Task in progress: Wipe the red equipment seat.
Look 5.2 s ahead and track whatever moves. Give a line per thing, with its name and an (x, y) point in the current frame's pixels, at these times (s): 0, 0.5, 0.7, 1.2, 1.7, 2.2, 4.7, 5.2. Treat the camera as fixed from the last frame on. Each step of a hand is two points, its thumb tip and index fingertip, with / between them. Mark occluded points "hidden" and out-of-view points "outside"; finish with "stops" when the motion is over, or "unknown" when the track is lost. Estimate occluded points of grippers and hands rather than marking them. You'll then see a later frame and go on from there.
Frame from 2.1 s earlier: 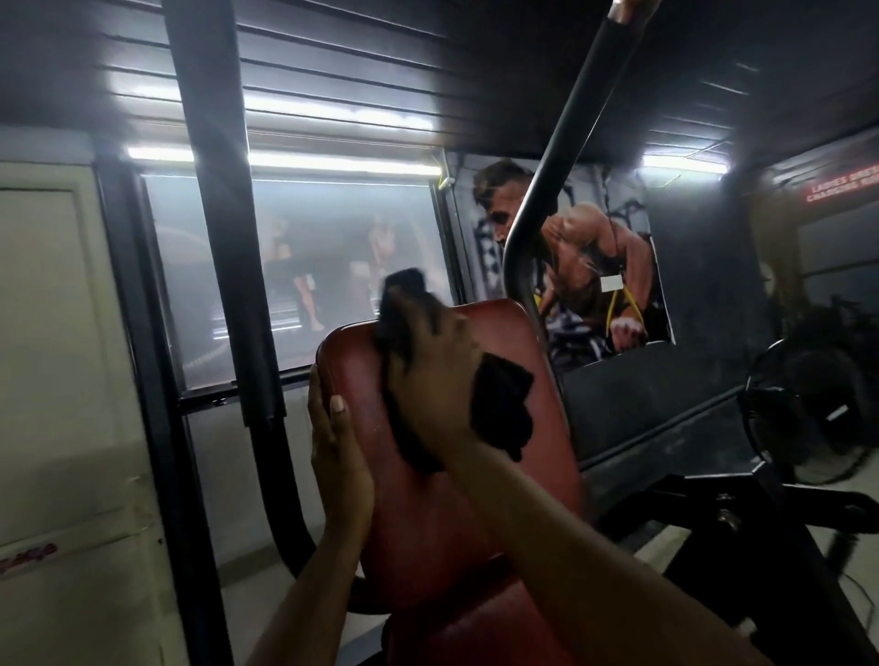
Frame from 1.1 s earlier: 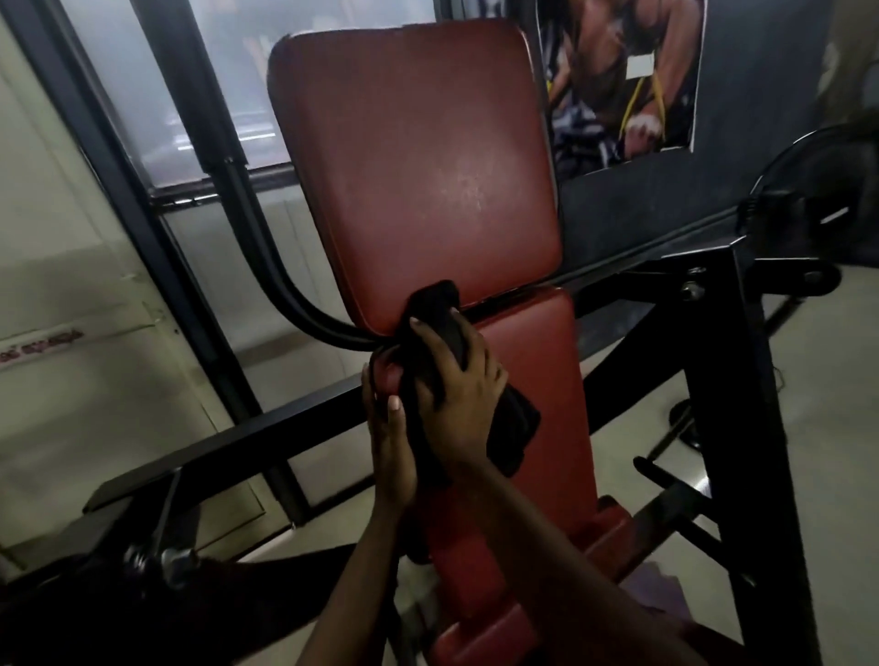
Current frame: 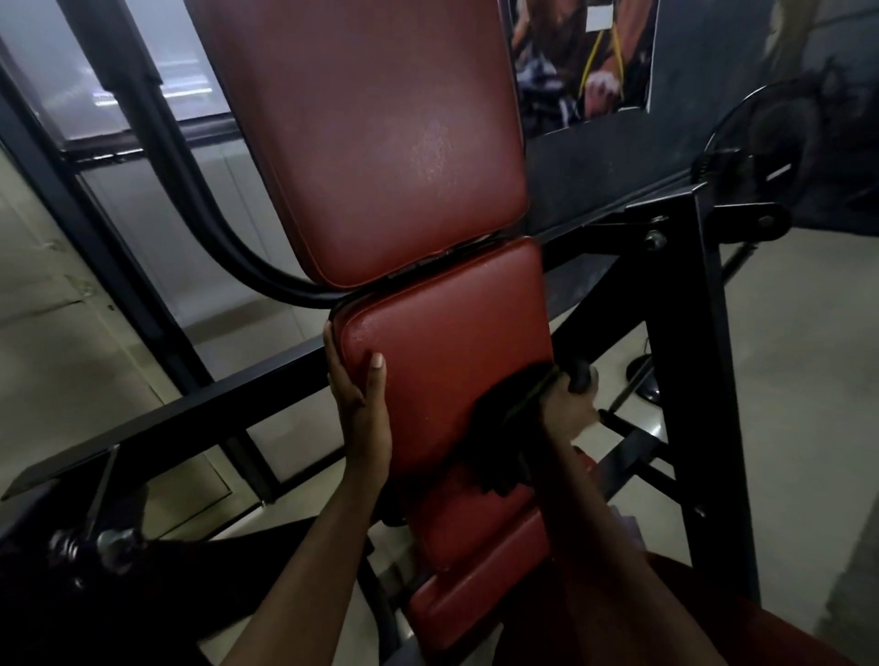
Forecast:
black and green cleaning cloth: (529, 412) (539, 409) (553, 458) (555, 441) (557, 464) (443, 343) hidden (553, 483)
left hand: (383, 349)/(328, 317) (380, 354)/(322, 320) (377, 348)/(321, 322) (369, 357)/(322, 327) (380, 351)/(322, 319) (337, 395)/(313, 350) unknown
right hand: (569, 373)/(585, 366) (536, 395)/(566, 372) (556, 435)/(573, 429) (536, 401)/(565, 374) (555, 427)/(579, 402) (391, 372)/(361, 315) unknown

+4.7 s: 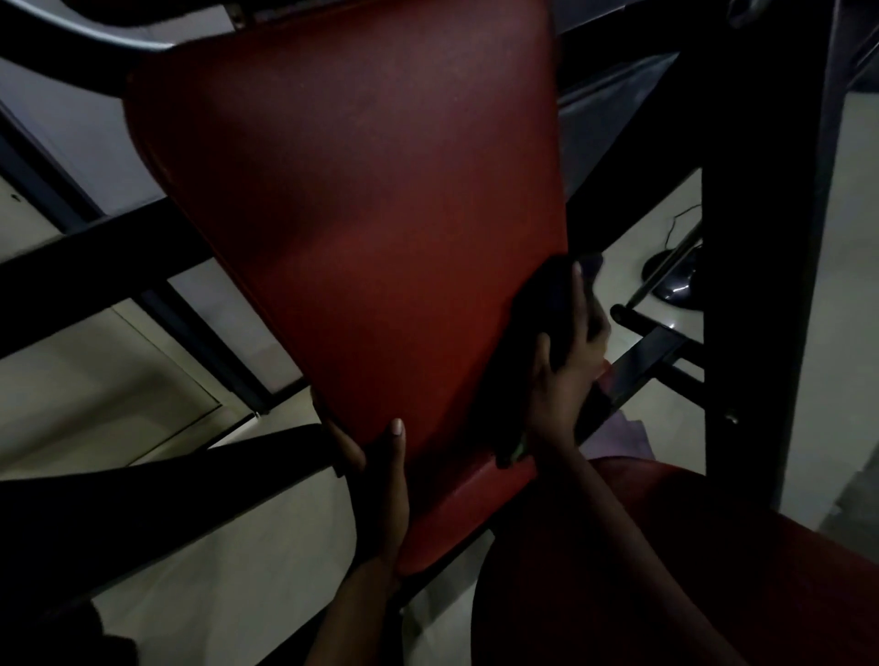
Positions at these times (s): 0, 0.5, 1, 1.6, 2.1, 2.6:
black and green cleaning cloth: hidden (556, 392) (543, 257) (558, 370) (459, 383) (498, 441)

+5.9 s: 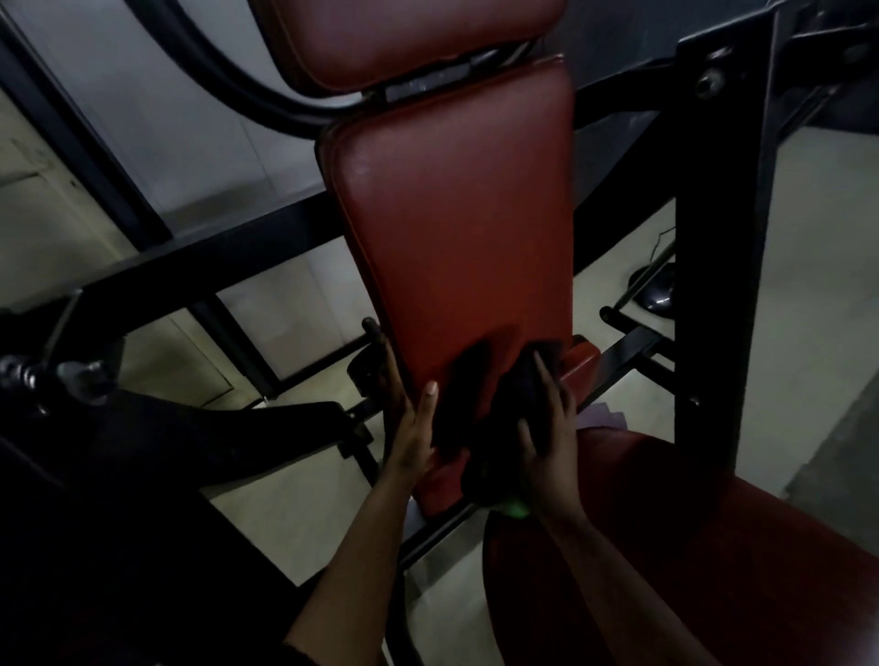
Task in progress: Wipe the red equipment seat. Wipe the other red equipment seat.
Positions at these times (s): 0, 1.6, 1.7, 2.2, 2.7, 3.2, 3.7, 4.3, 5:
black and green cleaning cloth: (519, 426) outside outside outside hidden hidden hidden hidden hidden
left hand: (441, 365)/(394, 333) (493, 642)/(448, 572) outside outside unknown
right hand: (517, 410)/(541, 355) (608, 620)/(613, 557) outside/(610, 657) outside unknown

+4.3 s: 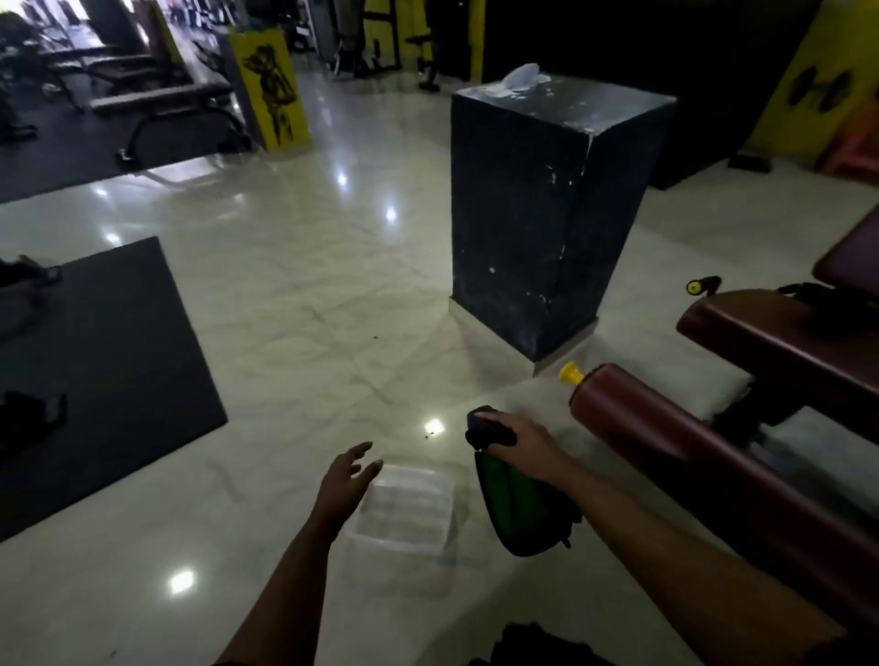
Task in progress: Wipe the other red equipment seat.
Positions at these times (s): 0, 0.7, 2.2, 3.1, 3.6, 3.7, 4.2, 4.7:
black and green cleaning cloth: (522, 488) (550, 302) (759, 253) (866, 222) outside outside outside outside
left hand: (382, 451)/(375, 434) (485, 267)/(482, 262) (747, 220)/(751, 221) outside outside outside outside outside
right hand: (485, 445)/(477, 408) (533, 275)/(535, 260) (773, 235)/(794, 234) outside outside outside outside outside

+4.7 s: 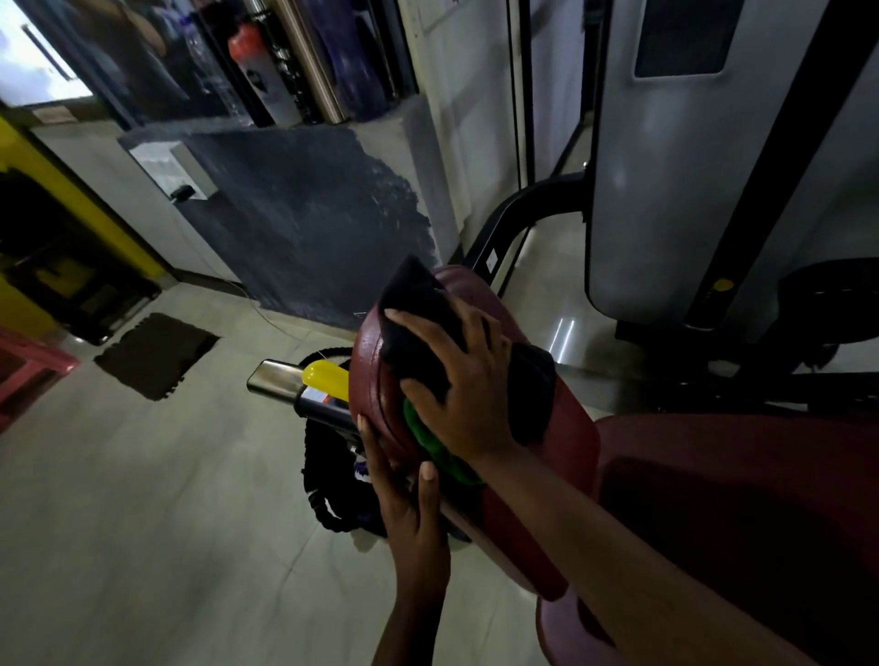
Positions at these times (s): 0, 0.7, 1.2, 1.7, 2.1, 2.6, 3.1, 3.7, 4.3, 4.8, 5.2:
black and green cleaning cloth: (460, 371) (553, 431) (510, 475) (556, 508) (538, 505) (571, 513) (583, 449) (576, 566) (620, 506) (514, 337) (576, 421)
left hand: (439, 464)/(370, 413) (448, 456)/(369, 412) (456, 459)/(368, 419) (491, 484)/(384, 441) (502, 502)/(404, 467) (508, 506)/(408, 473) (524, 519)/(426, 490) (523, 514)/(421, 484) (569, 501)/(554, 444) (493, 442)/(485, 403) (504, 439)/(491, 392)
right hand: (402, 364)/(408, 302) (543, 392)/(562, 364) (475, 445)/(509, 391) (554, 457)/(573, 426) (519, 483)/(546, 434) (579, 473)/(592, 442) (577, 420)/(585, 390) (581, 508)/(593, 496) (602, 437)/(611, 416) (481, 315)/(487, 271) (566, 381)/(569, 364)

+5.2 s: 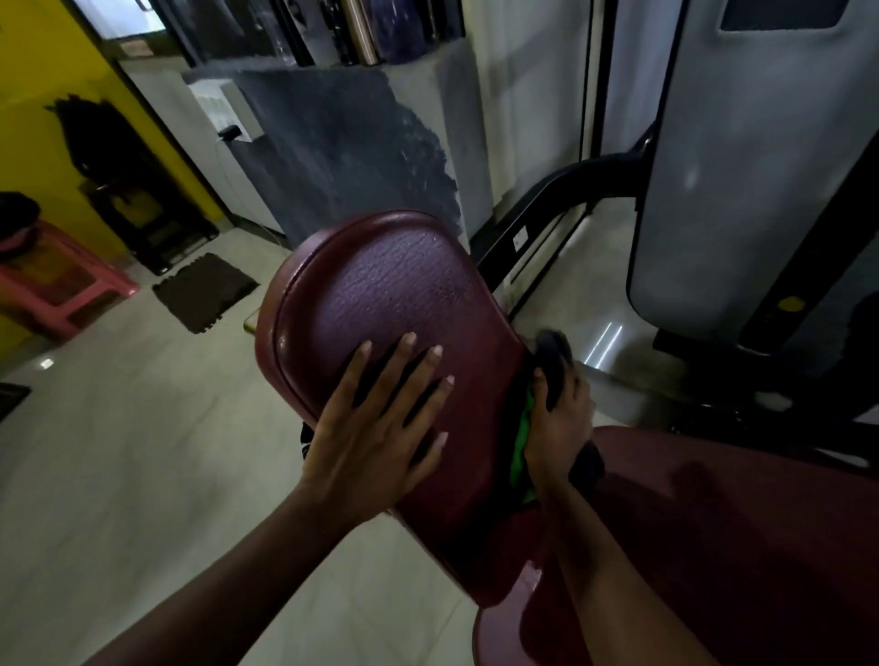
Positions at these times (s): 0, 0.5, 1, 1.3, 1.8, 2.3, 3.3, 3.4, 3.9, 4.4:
black and green cleaning cloth: (547, 419) (513, 444) (551, 535) (488, 517) (527, 560) (506, 477) (461, 388) (387, 354) (363, 303) (424, 308)
left hand: (436, 417)/(436, 362) (444, 451)/(460, 398) (450, 446)/(463, 397) (450, 448)/(462, 399) (450, 447)/(463, 400) (399, 528)/(327, 465) (341, 436)/(256, 389) (315, 415)/(258, 362) (309, 409)/(265, 363) (323, 405)/(259, 361)
right hand: (540, 370)/(557, 354) (492, 419)/(528, 377) (579, 485)/(591, 481) (469, 495)/(514, 444) (549, 500)/(575, 487) (470, 464)/(511, 400) (412, 374)/(447, 309) (321, 364)/(335, 285) (299, 327)/(288, 251) (351, 331)/(368, 224)

